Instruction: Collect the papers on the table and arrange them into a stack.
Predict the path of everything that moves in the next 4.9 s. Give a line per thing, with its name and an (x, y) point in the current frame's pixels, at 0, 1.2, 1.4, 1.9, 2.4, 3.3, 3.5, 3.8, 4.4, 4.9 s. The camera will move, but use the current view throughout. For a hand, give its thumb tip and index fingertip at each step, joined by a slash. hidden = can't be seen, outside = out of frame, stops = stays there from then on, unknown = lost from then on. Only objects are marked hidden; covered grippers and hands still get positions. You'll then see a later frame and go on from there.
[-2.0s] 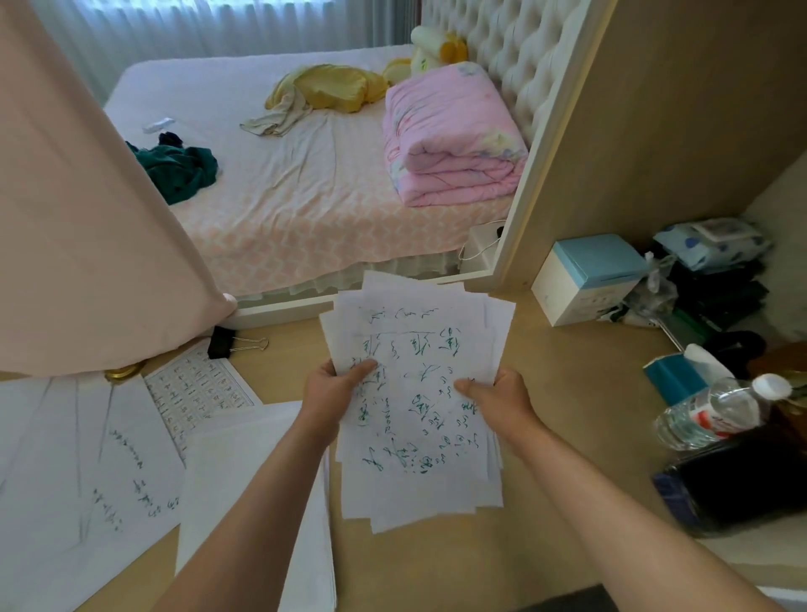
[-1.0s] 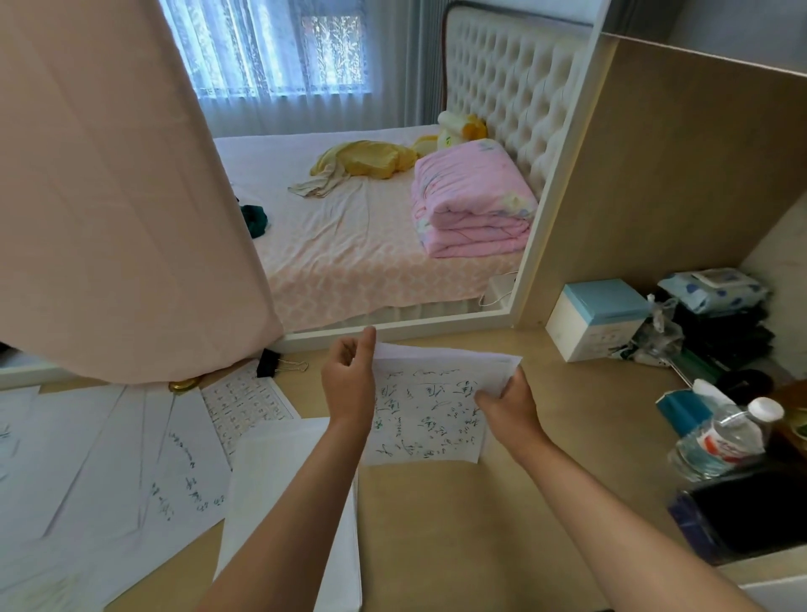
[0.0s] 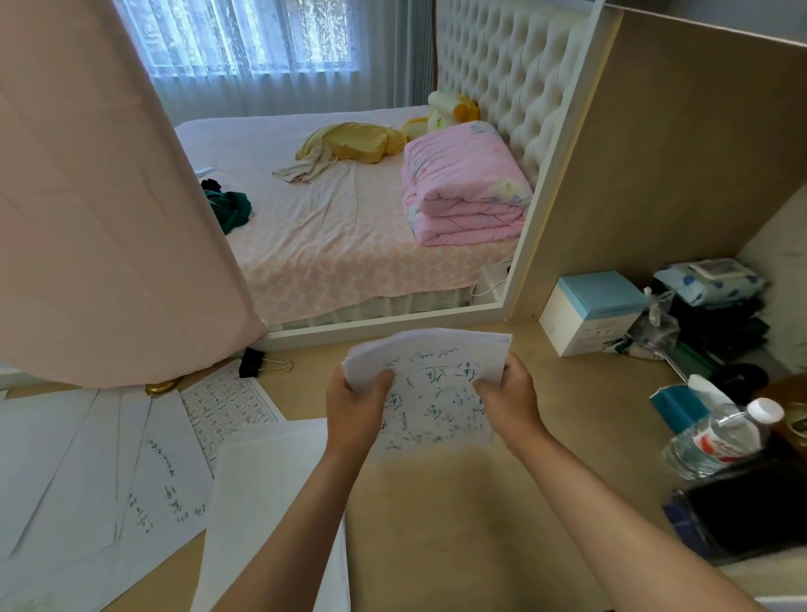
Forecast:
sheaf of white papers with green handwriting: (429, 391) (330, 476) (288, 521) (276, 539) (276, 529) (267, 437) (279, 406) (297, 430) (289, 439) (296, 435)
stack of blank white papers: (271, 511) (271, 511) (271, 511) (271, 511) outside (186, 441) (202, 410) (230, 436) (228, 449) (247, 439)
left hand: (388, 372)/(374, 362) (275, 449)/(268, 441) (233, 497)/(226, 488) (221, 534)/(205, 506) (222, 532)/(202, 504) (200, 427)/(207, 406) (208, 413)/(213, 401) (240, 439)/(227, 408) (189, 379)/(196, 371) (232, 437)/(219, 422)
right hand: (484, 386)/(477, 358) (376, 449)/(377, 433) (326, 495)/(336, 473) (303, 510)/(324, 506) (302, 495)/(311, 491) (294, 443)/(298, 408) (308, 430)/(316, 398) (328, 451)/(341, 410) (336, 445)/(337, 403) (344, 448)/(337, 415)

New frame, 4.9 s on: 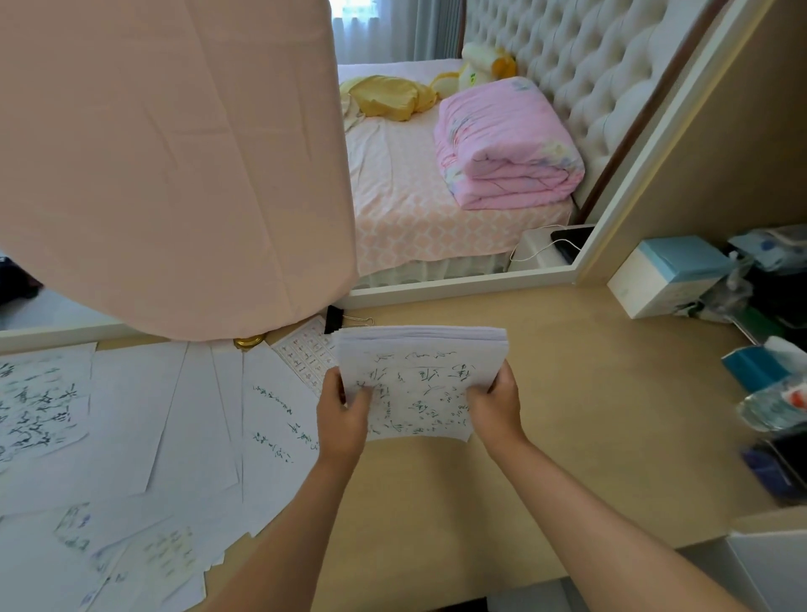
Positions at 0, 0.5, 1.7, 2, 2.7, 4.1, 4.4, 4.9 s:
sheaf of white papers with green handwriting: (420, 385) (431, 384) (494, 401) stops
stack of blank white papers: (420, 382) (432, 381) (506, 405) hidden hidden hidden hidden hidden
bunch of white sheets: (233, 429) (233, 429) (233, 429) (233, 429) (219, 446) (248, 444) (232, 446) (243, 450)
sheet with blue and green handwriting: hidden hidden hidden hidden (72, 537) (132, 529) (128, 526) (116, 502)
left hand: (374, 384)/(364, 369) (387, 375)/(380, 366) (360, 407)/(341, 390) (215, 452)/(199, 427) (139, 489)/(153, 471) (163, 465)/(115, 430) (151, 461)/(107, 423) (124, 415)/(87, 422)
right hand: (476, 396)/(468, 365) (481, 391)/(482, 372) (395, 410)/(385, 399) (307, 427)/(312, 405) (259, 431)/(288, 404) (287, 435)/(296, 419) (267, 439)/(268, 429) (285, 434)/(283, 423)

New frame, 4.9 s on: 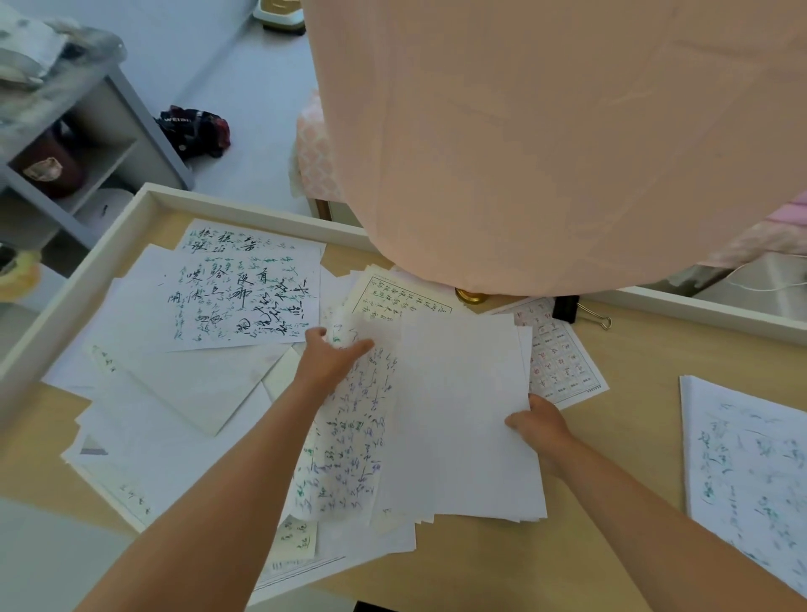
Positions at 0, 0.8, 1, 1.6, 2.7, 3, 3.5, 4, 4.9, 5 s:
bunch of white sheets: (460, 416) (437, 418) (461, 380) (442, 419) (442, 430) (489, 437) (499, 448) (531, 438) (494, 444) (491, 449)
sheet with blue and green handwriting: (349, 423) (344, 432) (421, 446) (417, 448) (445, 442) (484, 453) (496, 466) (526, 450) (498, 458) (504, 498)
cream bordered calligraphy sheet: (397, 300) (397, 300) (397, 300) (397, 300) (397, 300) (397, 300) (397, 300) (417, 360) (455, 391) (492, 425)
left hand: (372, 342)/(327, 331) (333, 373)/(355, 373) (387, 382)/(366, 379) (377, 403)/(347, 386) (367, 392)/(364, 400) (373, 385)/(380, 387) (437, 408)/(446, 387) (442, 421)/(418, 368) (473, 437)/(470, 438) (504, 465)/(500, 466)
right hand: (512, 422)/(506, 406) (484, 421)/(473, 407) (475, 415)/(469, 404) (481, 409)/(480, 404) (478, 416)/(480, 397) (520, 433)/(521, 415) (528, 433)/(548, 412) (580, 436)/(583, 420) (542, 407)/(525, 409) (524, 396)/(515, 403)

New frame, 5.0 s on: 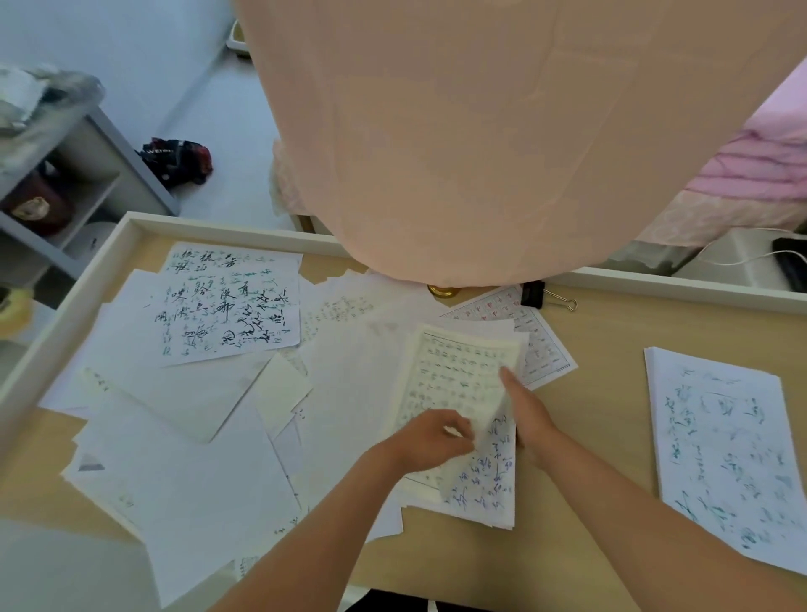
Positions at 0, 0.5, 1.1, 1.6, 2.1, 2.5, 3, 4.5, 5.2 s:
bunch of white sheets: (464, 429) (481, 445) (461, 440) (470, 510) (470, 510) (478, 427) (483, 400) (447, 433) (475, 430)
sheet with blue and green handwriting: (479, 473) (479, 505) (460, 503) (454, 506) hidden hidden hidden hidden hidden
cream bordered calligraphy sheet: (454, 401) (469, 418) (454, 415) (466, 417) hidden hidden hidden hidden hidden
blank cream sheet with a written margin: (353, 391) (362, 403) (350, 397) (415, 391) (479, 422) (475, 420) (483, 399) (439, 434) (464, 423)
white grid practice sheet: (532, 334) (532, 334) (532, 334) (532, 334) (532, 334) (532, 334) (505, 357) hidden hidden
thin translucent white sheet: hidden hidden hidden (358, 361) (358, 361) (358, 361) (358, 361) (358, 361) (376, 394)
left hand: (475, 442)/(472, 443) (375, 421)/(334, 378) (365, 378)/(328, 377) (421, 393)/(422, 377) (414, 395)/(397, 364) (431, 395)/(405, 385) (435, 379)/(440, 358) (399, 406)/(397, 385) (378, 377)/(347, 332)
right hand: (493, 378)/(486, 385) (510, 413)/(516, 397) (499, 413)/(502, 395) (442, 373)/(446, 358) (505, 387)/(501, 389) (500, 410)/(516, 382) (516, 408)/(522, 389) (481, 413)/(485, 400) (524, 418)/(526, 410)

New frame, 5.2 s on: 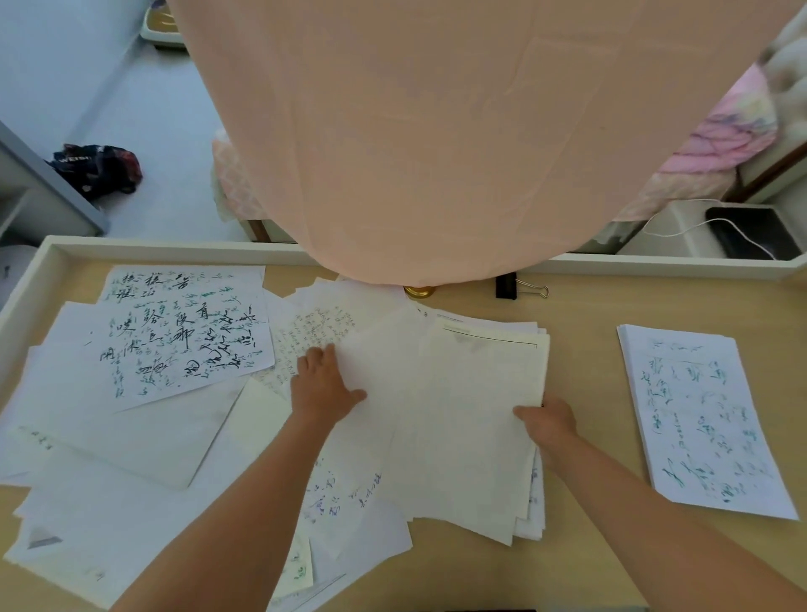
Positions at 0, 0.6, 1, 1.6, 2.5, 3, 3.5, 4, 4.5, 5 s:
bunch of white sheets: (473, 432) (452, 427) (446, 449) (456, 465) (514, 470) (497, 489) (499, 502) (515, 472) (719, 395) (714, 424)
blank cream sheet with a written margin: (464, 429) (442, 426) (440, 447) (440, 466) (496, 444) (486, 461) (489, 479) (504, 460) (701, 390) (705, 422)
thin translucent white sheet: (368, 410) (368, 387) (370, 404) hidden hidden hidden hidden hidden hidden hidden
left hand: (366, 390)/(326, 346) (357, 422)/(356, 392) (379, 440)/(372, 435) (415, 447)/(408, 436) (475, 434)/(435, 407) (453, 473)/(424, 431) (425, 442)/(426, 432) (472, 444)/(455, 418) (654, 405)/(654, 376) (698, 434)/(674, 416)
right hand: (517, 412)/(518, 403) (496, 402)/(496, 391) (484, 419)/(477, 406) (481, 426)/(495, 379) (559, 441)/(571, 396) (559, 479)/(553, 432) (558, 480)/(543, 454) (562, 449)/(561, 420) (787, 385)/(785, 370) (770, 426)/(752, 407)

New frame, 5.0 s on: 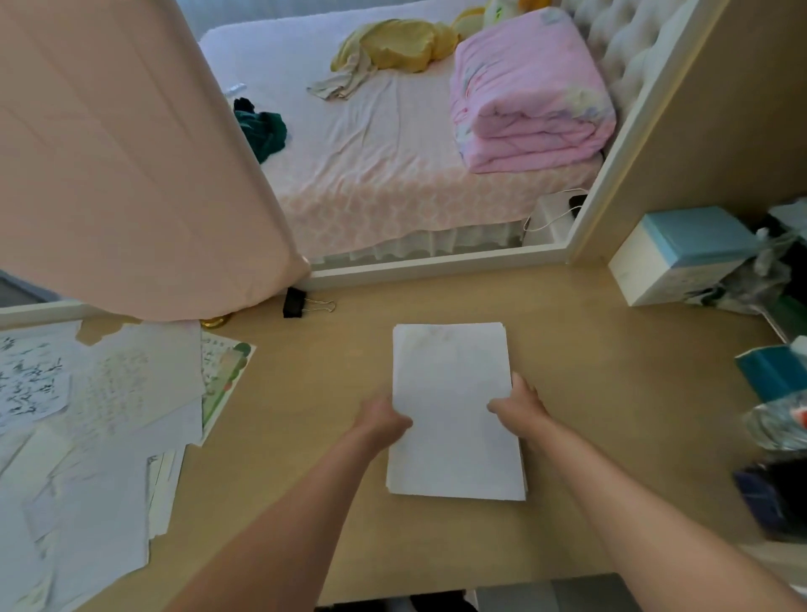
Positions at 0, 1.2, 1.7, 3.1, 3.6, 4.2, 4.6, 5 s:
bunch of white sheets: (454, 410) (115, 418) stops
blank cream sheet with a written margin: (454, 410) (115, 418) stops
white sheet with black and green calligraphy: (28, 385) (28, 385) (28, 385) (55, 444) (21, 510) (38, 506) (22, 551) (23, 527)
white sheet with black and green calligraphy: (7, 348) (7, 348) (7, 348) (7, 348) (13, 370) outside outside outside
left hand: (409, 422)/(405, 408) (137, 442)/(137, 427) outside outside outside outside outside outside
right hand: (493, 406)/(497, 389) (196, 433)/(188, 423) (38, 472)/(51, 453) outside/(1, 436) (12, 431)/(3, 395) outside outside outside

